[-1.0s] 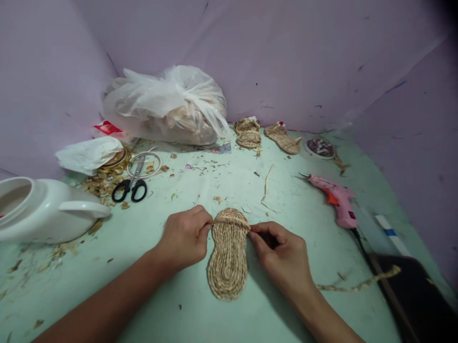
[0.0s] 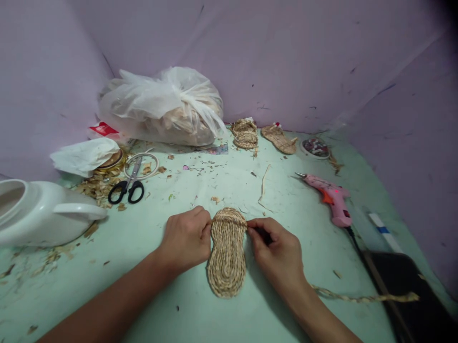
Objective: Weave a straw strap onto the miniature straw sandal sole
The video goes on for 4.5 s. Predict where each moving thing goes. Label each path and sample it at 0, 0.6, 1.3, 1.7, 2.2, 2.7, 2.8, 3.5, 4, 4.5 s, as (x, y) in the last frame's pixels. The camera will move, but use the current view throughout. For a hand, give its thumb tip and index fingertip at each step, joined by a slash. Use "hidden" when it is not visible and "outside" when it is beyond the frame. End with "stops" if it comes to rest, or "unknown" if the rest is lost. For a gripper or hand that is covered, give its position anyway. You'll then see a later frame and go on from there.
woven straw sandal sole: (228, 252) (228, 252) (228, 252) (228, 253) (228, 252) (228, 252) (228, 252) (228, 254) (219, 259) (218, 259)
long braided straw strand: (319, 291) (319, 291) (321, 292) (321, 293) (321, 292) (323, 292) (322, 292) (361, 296) (340, 303) (340, 300)
left hand: (204, 226)/(206, 233) (205, 227)/(206, 236) (204, 228)/(205, 238) (204, 229)/(205, 238) (204, 228)/(205, 238) (205, 227)/(207, 235) (206, 226)/(208, 235) (208, 227)/(211, 231) (207, 224)/(212, 213) (215, 216)/(206, 240)
right hand: (253, 230)/(247, 227) (254, 231)/(248, 227) (255, 231)/(248, 227) (255, 231)/(247, 226) (255, 231)/(248, 227) (255, 231)/(248, 226) (254, 230)/(248, 227) (256, 230)/(253, 216) (220, 226)/(216, 231) (218, 234)/(215, 242)

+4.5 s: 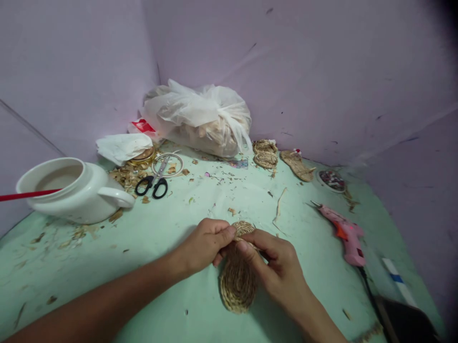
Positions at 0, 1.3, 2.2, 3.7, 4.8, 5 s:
woven straw sandal sole: (238, 270) (243, 272) (242, 271) (254, 263) (243, 248) (245, 248)
long braided straw strand: (367, 334) (389, 341) outside outside outside outside
left hand: (239, 227)/(226, 248) (239, 243)/(235, 240) (231, 243)/(231, 244) (231, 280)/(249, 253) (221, 221)/(220, 223) (236, 248)/(228, 229)
right hand: (241, 245)/(235, 252) (251, 240)/(253, 244) (260, 238)/(263, 241) (314, 215)/(319, 219) (300, 219)/(302, 224) (295, 217)/(296, 222)

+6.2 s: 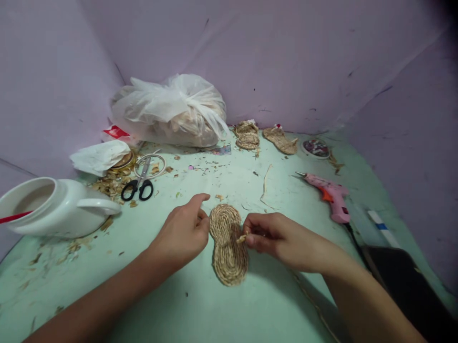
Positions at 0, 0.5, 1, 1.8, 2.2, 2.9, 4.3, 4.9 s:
woven straw sandal sole: (228, 244) (228, 244) (230, 242) (230, 245) (232, 245) (230, 245) (232, 246) (237, 255)
long braided straw strand: (313, 305) (317, 301) (316, 299) (307, 293) (307, 292) (313, 298) (360, 289) (359, 292)
left hand: (207, 219)/(211, 200) (209, 220)/(214, 218) (217, 231)/(212, 236) (218, 225)/(213, 233) (219, 225)/(214, 233) (215, 223)/(215, 224) (215, 227)/(216, 218) (217, 234)/(218, 232)
right hand: (250, 241)/(257, 247) (257, 228)/(262, 232) (255, 222)/(257, 227) (243, 221)/(244, 222) (244, 220)/(246, 223) (244, 213)/(250, 217) (234, 220)/(234, 221) (226, 224)/(229, 225)

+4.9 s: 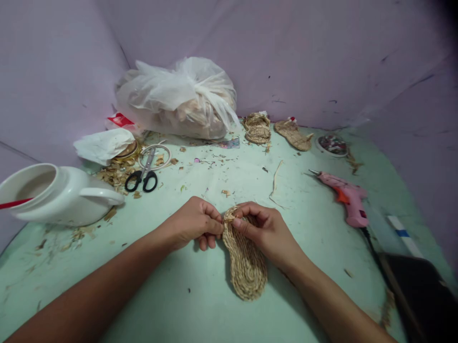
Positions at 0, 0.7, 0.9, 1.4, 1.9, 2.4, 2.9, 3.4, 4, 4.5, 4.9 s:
woven straw sandal sole: (244, 255) (239, 259) (238, 259) (241, 260) (248, 265) (249, 271) (248, 272) (246, 269) (246, 266) stops
long braided straw strand: (387, 309) (390, 311) (390, 311) (391, 309) (319, 316) (389, 309) (387, 308) (313, 312) (302, 295) (294, 290) (295, 290)
left hand: (222, 231)/(223, 229) (218, 229)/(220, 230) (220, 227)/(222, 229) (221, 231)/(221, 235) (227, 237)/(228, 240) (227, 242)/(231, 241) (229, 242)/(230, 242) (227, 239)/(230, 238) (232, 237)/(231, 236) (229, 237)/(232, 237) (232, 241)/(232, 240)
right hand: (233, 221)/(236, 223) (231, 224)/(234, 226) (232, 223)/(235, 226) (243, 213)/(245, 215) (237, 237)/(233, 206) (237, 243)/(241, 225) (237, 242)/(242, 224) (240, 240)/(240, 223) (234, 235)/(242, 218) (239, 238)/(244, 223) (240, 235)/(246, 219)

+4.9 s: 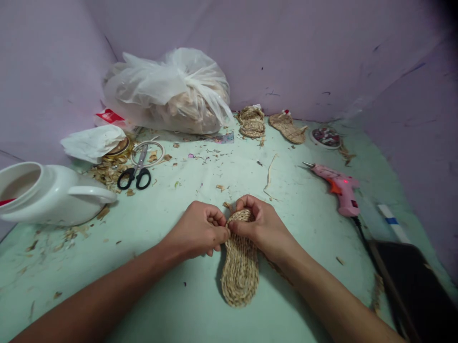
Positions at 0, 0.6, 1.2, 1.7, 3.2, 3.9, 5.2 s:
woven straw sandal sole: (240, 257) (237, 257) (230, 256) (207, 246) (219, 267) (222, 266) (226, 246)
long braided straw strand: (286, 278) (277, 273) (300, 290) (306, 302) (360, 292) (364, 291) (296, 281)
left hand: (226, 234)/(226, 233) (221, 229)/(226, 230) (217, 227)/(219, 229) (197, 218)/(198, 221) (212, 237)/(216, 237) (220, 238)/(219, 239) (141, 185)/(141, 174)
right hand: (233, 228)/(239, 213) (233, 227)/(239, 213) (248, 204)/(245, 204) (239, 227)/(243, 227) (231, 229)/(225, 227) (230, 229)/(225, 229) (235, 215)/(233, 217)

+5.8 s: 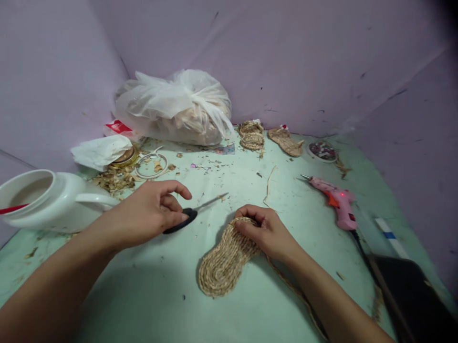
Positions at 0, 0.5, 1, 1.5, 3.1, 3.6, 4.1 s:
woven straw sandal sole: (228, 256) (228, 254) (228, 254) (230, 258) (220, 234) (223, 265) (221, 263)
long braided straw strand: (302, 298) (306, 295) (304, 293) (303, 292) (367, 300) (297, 285) (281, 269)
black-handled scissors: (195, 211) (198, 248) (196, 244) (198, 243) (192, 248) (177, 197) (169, 207)
left hand: (183, 216)/(188, 201) (192, 259)/(206, 241) (187, 262)/(204, 248) (186, 263)/(206, 259) (186, 268)/(196, 258) (202, 225)/(203, 233) (217, 225)/(214, 229)
right hand: (237, 225)/(235, 226) (237, 223)/(236, 224) (236, 222)/(236, 223) (238, 223)/(235, 225) (235, 215)/(231, 212) (228, 232)/(229, 227) (222, 228)/(221, 215)

